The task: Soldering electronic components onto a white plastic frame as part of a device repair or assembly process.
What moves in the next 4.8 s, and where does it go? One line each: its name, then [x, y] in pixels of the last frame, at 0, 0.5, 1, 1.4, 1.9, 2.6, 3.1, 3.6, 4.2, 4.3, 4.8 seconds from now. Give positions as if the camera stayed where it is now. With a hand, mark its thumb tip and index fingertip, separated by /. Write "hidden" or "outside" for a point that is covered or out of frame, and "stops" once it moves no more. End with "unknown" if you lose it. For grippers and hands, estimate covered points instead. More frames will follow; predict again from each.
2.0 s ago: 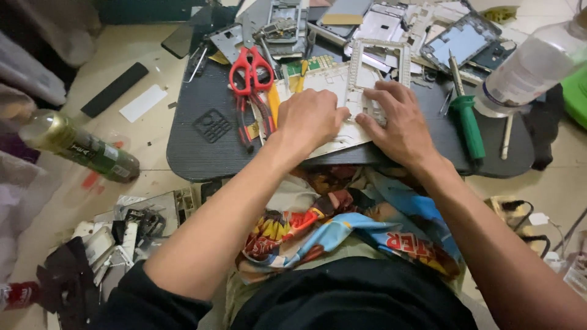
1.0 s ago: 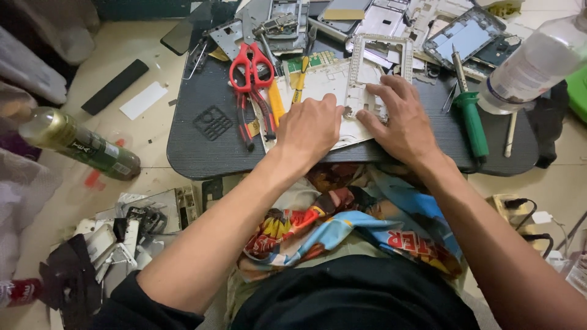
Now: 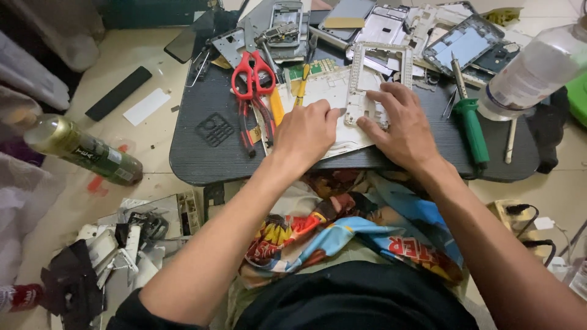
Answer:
white plastic device frame: [379, 85] [386, 86] [367, 97] [360, 93] stops
flat metal blade tool: [330, 115] [309, 114] [286, 114] [266, 114] [275, 107] stops
silver metal tweezers: [336, 147] [334, 149] [320, 125] [309, 106] [313, 119] [317, 114] [307, 111] [310, 117] [320, 123] [319, 124] [315, 117]
left hand: [337, 111]/[327, 124] [345, 154]/[326, 146] [302, 93]/[280, 103] [312, 113]/[310, 103] [314, 125]/[309, 127] [323, 113]/[322, 106] [323, 109]/[324, 111] [324, 119]/[332, 134] [332, 116]/[340, 122] [331, 117]/[338, 121] [318, 111]/[327, 118]
right hand: [361, 119]/[368, 93] [362, 120]/[378, 93] [363, 124]/[366, 100] [363, 121]/[362, 100] [346, 137]/[359, 100] stops

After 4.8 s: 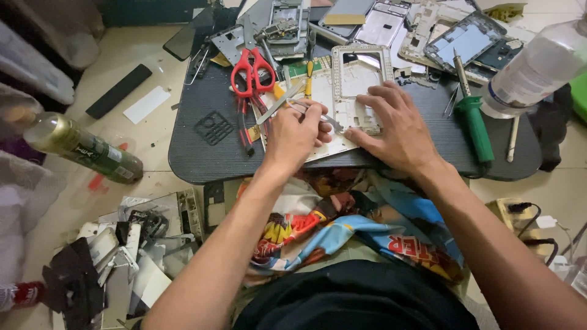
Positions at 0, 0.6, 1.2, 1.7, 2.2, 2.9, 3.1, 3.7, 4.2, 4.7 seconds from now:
green-handled soldering iron: [470, 108] [470, 108] [470, 108] [470, 108] [466, 108] [445, 108] [430, 100] [434, 108] [429, 116] [430, 116]
silver metal tweezers: [316, 116] [313, 116] [320, 93] [318, 115] [291, 108] [293, 115] [291, 115] [292, 115] [292, 115] [293, 107]
left hand: [320, 110]/[328, 116] [320, 102]/[326, 120] [337, 95]/[339, 120] [325, 97]/[337, 127] [305, 98]/[319, 126] [297, 95]/[311, 121] [293, 94]/[307, 117] [294, 94]/[308, 119] [295, 95]/[308, 119] [302, 97]/[315, 120]
right hand: [344, 134]/[358, 98] [345, 134]/[358, 98] [347, 133]/[359, 98] [348, 133]/[358, 97] [482, 103]/[456, 103] [488, 106]/[442, 114] [466, 96]/[441, 108] [459, 96]/[453, 107] [454, 99]/[453, 103] [456, 99]/[460, 104]

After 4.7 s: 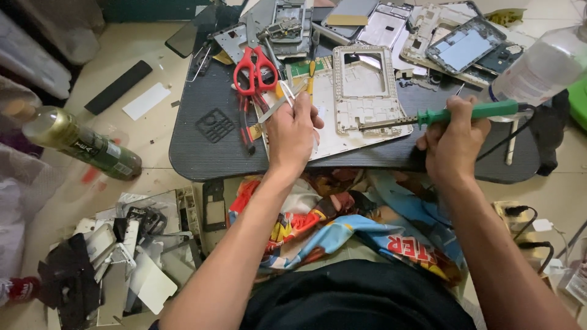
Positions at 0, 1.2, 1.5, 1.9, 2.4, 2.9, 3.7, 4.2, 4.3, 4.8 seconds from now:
green-handled soldering iron: [431, 117] [427, 112] [425, 107] [424, 103] [430, 97] [426, 104] stops
silver metal tweezers: [295, 106] [313, 118] [312, 116] [313, 116] [309, 117] [318, 114] stops
left hand: [304, 96]/[317, 120] [328, 122]/[326, 113] [329, 122]/[328, 117] [330, 122]/[331, 119] [319, 117]/[327, 113] [328, 120]/[338, 111] stops
right hand: [457, 100]/[461, 105] [449, 92]/[454, 102] [449, 85]/[452, 91] [448, 80]/[446, 89] [458, 70]/[450, 86] [450, 79]/[443, 91] stops

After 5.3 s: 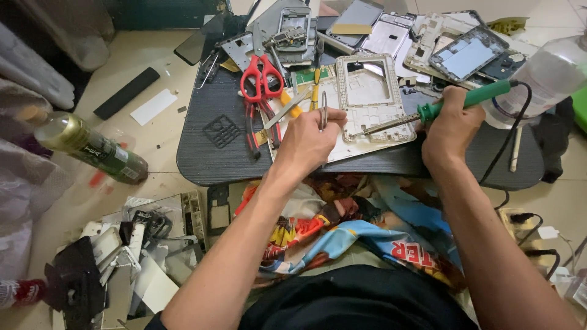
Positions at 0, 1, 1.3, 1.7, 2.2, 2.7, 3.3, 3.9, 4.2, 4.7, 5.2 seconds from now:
white plastic device frame: [369, 96] [369, 96] [369, 96] [369, 96] [369, 96] [369, 96] [369, 96] [369, 96] [366, 96] [367, 85] [380, 78]
green-handled soldering iron: [430, 111] [431, 111] [432, 111] [433, 111] [446, 104] [356, 125] [255, 99] [280, 130] [276, 132] [278, 129] [284, 131]
silver metal tweezers: [324, 120] [325, 121] [325, 121] [326, 120] [316, 113] [320, 124] [324, 139] stops
left hand: [332, 127]/[343, 120] [334, 126]/[343, 123] [333, 127]/[343, 123] [334, 127]/[344, 123] [326, 115]/[317, 111] [344, 126]/[349, 90] [245, 89]/[258, 95] [273, 105]/[282, 125] [269, 111]/[280, 126] [270, 111]/[282, 125] [278, 111]/[288, 125]
right hand: [452, 89]/[444, 99] [456, 88]/[447, 99] [457, 88]/[449, 99] [459, 88]/[453, 94] [483, 87]/[462, 98] [338, 127]/[349, 101] [365, 200]/[353, 213] [363, 121]/[404, 95] [370, 118]/[396, 111] [375, 98]/[401, 91] [389, 94]/[406, 93]

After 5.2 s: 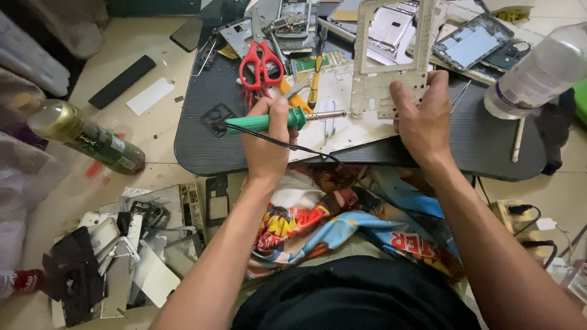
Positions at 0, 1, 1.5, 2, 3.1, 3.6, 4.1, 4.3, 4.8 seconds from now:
left hand: [282, 98]/[291, 113] [284, 93]/[292, 114] [288, 99]/[294, 121] [288, 105]/[295, 123] [288, 105]/[294, 122] [290, 106]/[296, 126] [298, 102]/[295, 124] [290, 97]/[293, 120] [297, 101]/[299, 121]

